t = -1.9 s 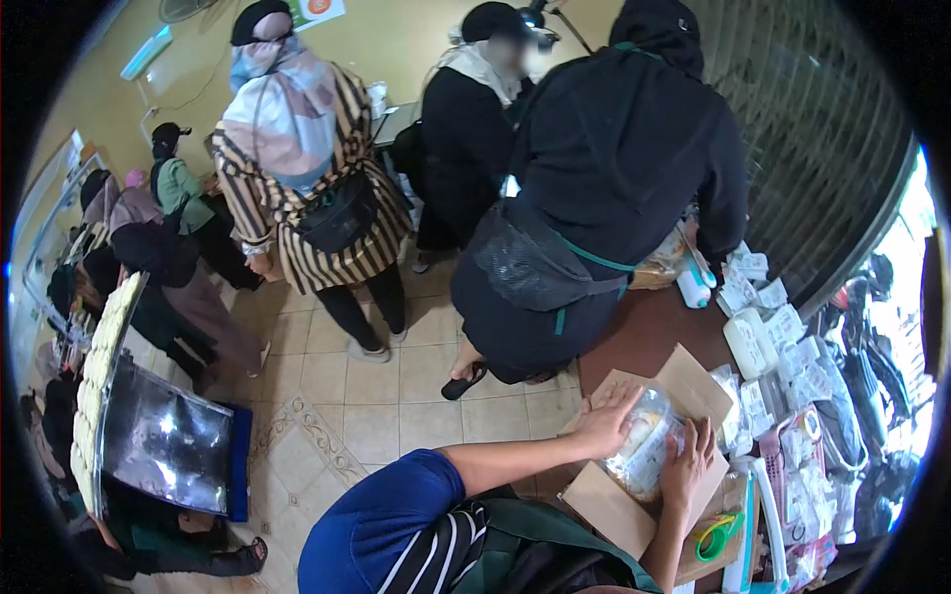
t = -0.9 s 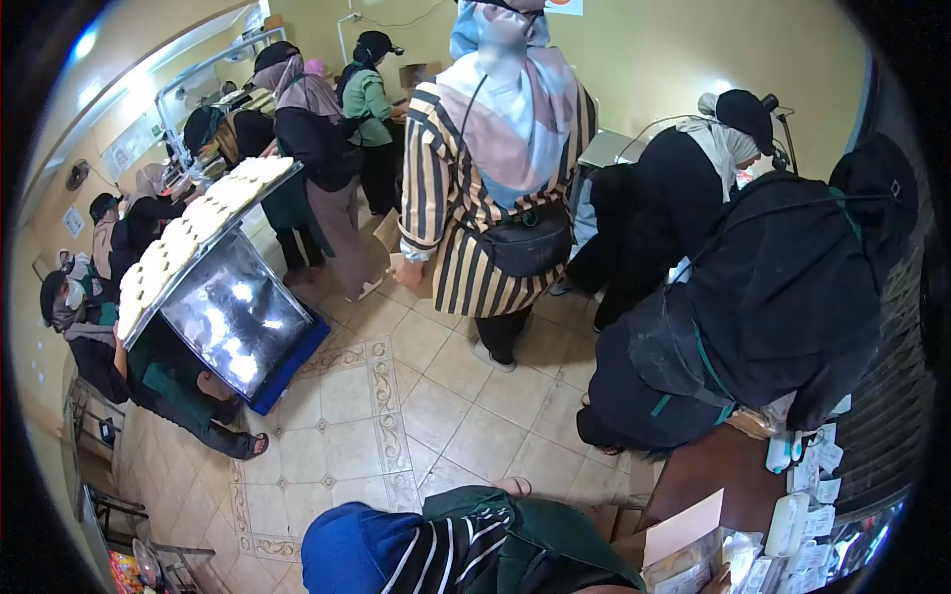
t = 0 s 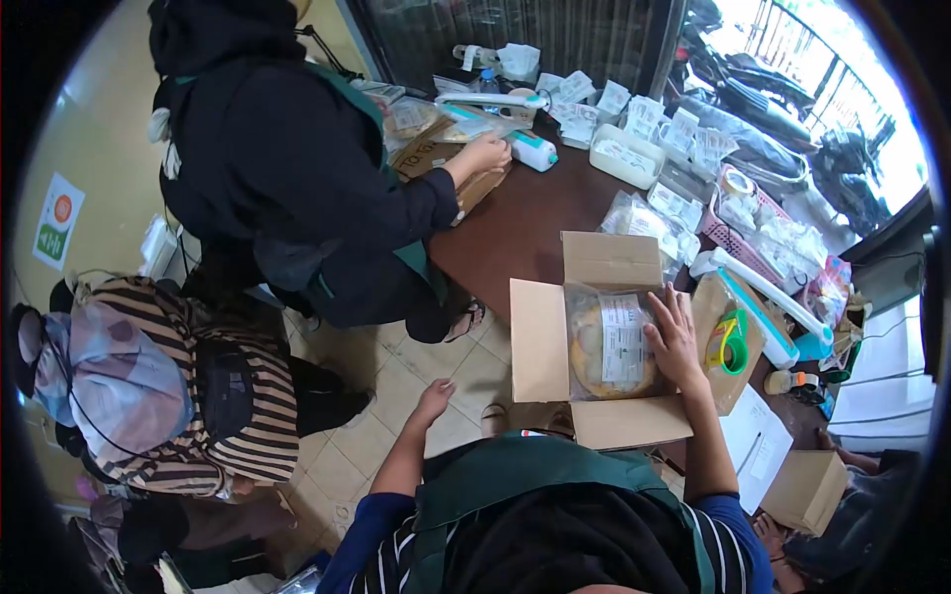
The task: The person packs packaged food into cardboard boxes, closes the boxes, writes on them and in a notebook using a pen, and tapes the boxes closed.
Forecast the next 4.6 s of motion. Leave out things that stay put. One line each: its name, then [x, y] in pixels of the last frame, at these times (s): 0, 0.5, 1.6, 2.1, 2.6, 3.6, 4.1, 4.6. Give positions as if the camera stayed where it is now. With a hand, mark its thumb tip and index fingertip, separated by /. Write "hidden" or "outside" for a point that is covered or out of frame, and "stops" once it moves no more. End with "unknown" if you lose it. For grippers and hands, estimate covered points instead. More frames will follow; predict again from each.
cardboard box with handwriting on its flap: [606, 345] [605, 346] [625, 340] [625, 340] [625, 340] [621, 360] [618, 356] [617, 353]
bagged pizza with white label: hidden [570, 214] [607, 277] [631, 325] [613, 339] [623, 352] stops
left hand: [455, 384]/[447, 380] [493, 344]/[496, 351] [506, 289]/[517, 278] [584, 300]/[570, 262] [611, 393]/[615, 300] [538, 393]/[521, 354] [456, 462]/[452, 450] [500, 422]/[494, 413]
right hand: [646, 326]/[652, 294] [652, 325]/[669, 291] [693, 260]/[664, 249] [698, 360]/[708, 341] [616, 351]/[628, 307] [672, 340]/[675, 317] stops

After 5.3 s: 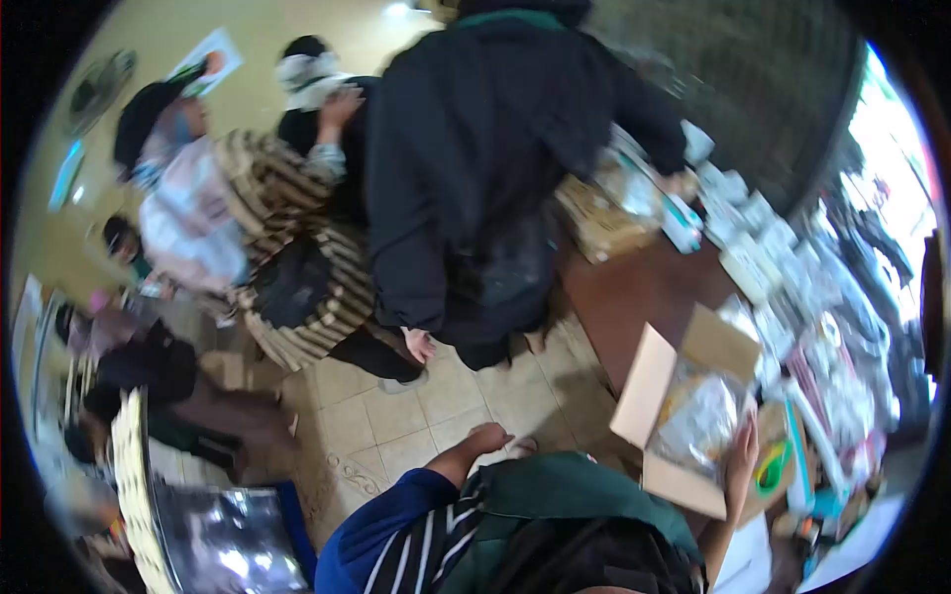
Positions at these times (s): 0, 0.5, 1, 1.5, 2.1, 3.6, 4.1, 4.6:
bagged pizza with white label: hidden [634, 189] [634, 189] [634, 189] [634, 189] [616, 337] [714, 433] [711, 425]
left hand: [515, 438]/[500, 445] [498, 423]/[492, 431] [659, 348]/[662, 330] [685, 361]/[689, 328] [648, 398]/[632, 386] [629, 320]/[637, 298] [693, 379]/[690, 362] [632, 378]/[650, 349]
right hand: [745, 428]/[748, 412] [717, 457]/[730, 438] [700, 466]/[719, 440] [742, 482]/[761, 452] [734, 446]/[735, 432] [747, 478]/[766, 454] [728, 435]/[751, 400] [797, 451]/[797, 435]

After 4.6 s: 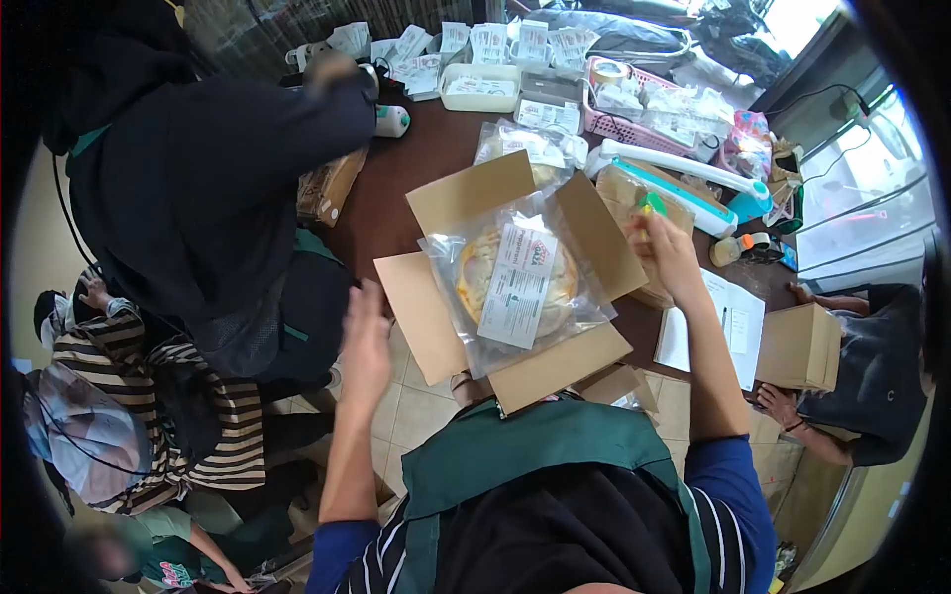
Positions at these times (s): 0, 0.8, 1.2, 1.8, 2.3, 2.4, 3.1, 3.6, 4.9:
cardboard box with handwriting on its flap: [513, 282] [510, 278] [512, 299] [517, 303] [510, 276] [508, 274] [498, 285] [495, 275] [490, 263]
green and yellow tape dispenser: [651, 208] [651, 208] [651, 208] [651, 208] [651, 208] [651, 208] [651, 208] [651, 208] [557, 189]
left hand: [393, 321]/[387, 283] [533, 311]/[556, 289] [528, 325]/[549, 295] unknown
right hand: [639, 219]/[627, 202] [570, 306]/[573, 292] [607, 388]/[586, 377] [592, 395]/[561, 347] [560, 308]/[562, 278] [560, 303]/[565, 264] [541, 243]/[526, 229] [544, 258]/[508, 220] [579, 239]/[596, 172]

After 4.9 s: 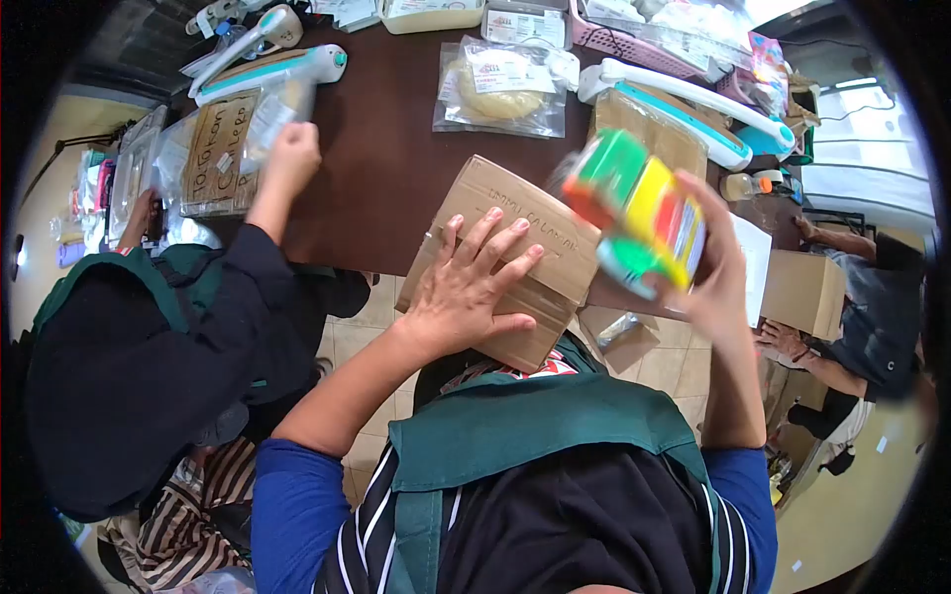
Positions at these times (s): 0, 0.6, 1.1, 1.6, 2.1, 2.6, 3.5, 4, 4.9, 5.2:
cardboard box with handwriting on its flap: [505, 260] [491, 257] [491, 257] [492, 269] [513, 262] [522, 254] [487, 236] [507, 268] [867, 313] [862, 314]
green and yellow tape dispenser: [632, 211] [564, 293] [532, 275] [528, 269] [615, 316] [601, 312] [673, 205] stops
left hand: [531, 330]/[535, 254] [496, 248]/[512, 254] [376, 185]/[384, 197] [453, 204]/[431, 185] [499, 221]/[461, 183] [578, 298]/[601, 230] [413, 178]/[451, 177] [457, 273]/[471, 252] [900, 280]/[885, 289] [897, 272]/[883, 288]
right hand: [652, 273]/[677, 176] [579, 341]/[588, 277] [549, 333]/[534, 243] [543, 332]/[509, 254] [628, 364]/[623, 322] [619, 346]/[616, 313] [570, 250]/[567, 221] [559, 267]/[528, 256] [840, 357]/[830, 337] [840, 350]/[828, 332]

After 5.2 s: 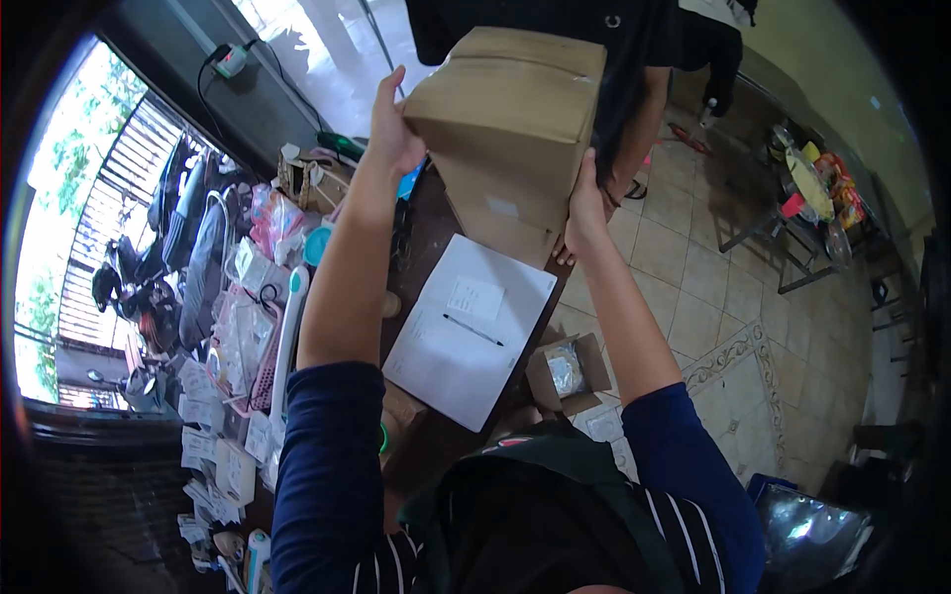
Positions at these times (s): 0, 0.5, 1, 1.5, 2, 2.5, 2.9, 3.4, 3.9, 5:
ballpoint pen: [473, 330] [473, 330] [462, 325] [447, 313] [451, 316] [447, 311] [458, 313] [468, 325] stops
left hand: [398, 70]/[451, 80] [372, 158]/[383, 142] [468, 392]/[443, 361] stops
right hand: [582, 153]/[565, 162] [572, 178]/[564, 177] [479, 339]/[480, 330] [421, 323]/[426, 318] [425, 319]/[437, 326] [424, 313]/[435, 321] [465, 325]/[477, 318] [433, 473]/[444, 467] [438, 543]/[429, 545] [444, 588]/[444, 571]

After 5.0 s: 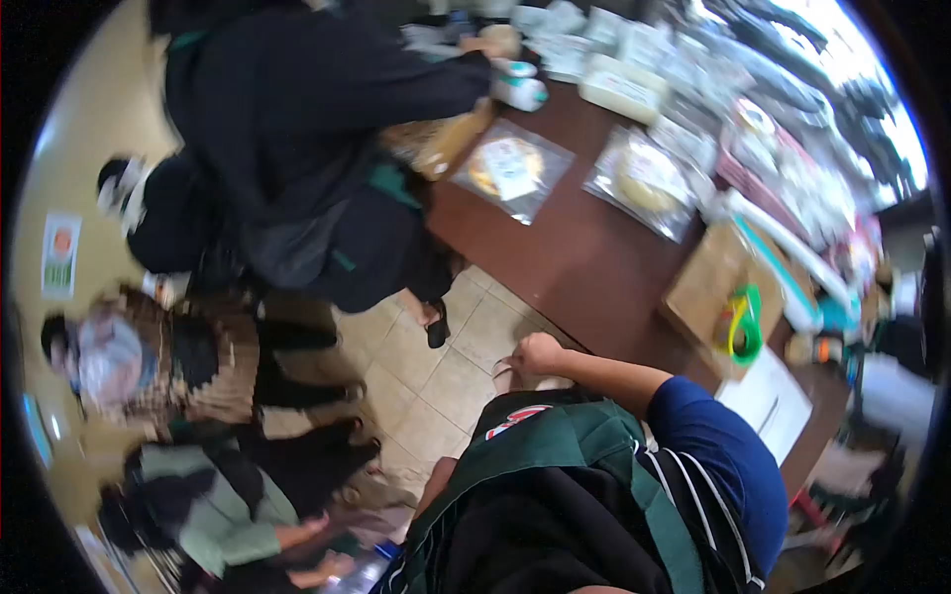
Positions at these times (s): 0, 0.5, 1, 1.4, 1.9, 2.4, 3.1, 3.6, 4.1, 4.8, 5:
empty open cardboard box: hidden hidden [697, 409] [697, 409] [697, 405] [687, 461] [516, 583] [437, 578] outside outside [677, 520]
left hand: [464, 459]/[461, 463] [462, 382]/[442, 383] [646, 437]/[681, 440] [640, 420]/[681, 427] [632, 414]/[671, 425] [640, 424]/[680, 430] [579, 554]/[585, 545] [463, 583]/[469, 577] outside [638, 561]/[665, 539] [603, 486]/[651, 446]
right hand: [506, 358]/[524, 356] [529, 435]/[540, 425] [559, 470]/[554, 471] [672, 439]/[663, 437] [684, 415]/[678, 415] [661, 477]/[651, 474] [461, 593]/[458, 592] [415, 568]/[418, 581] outside outside outside/[667, 573]

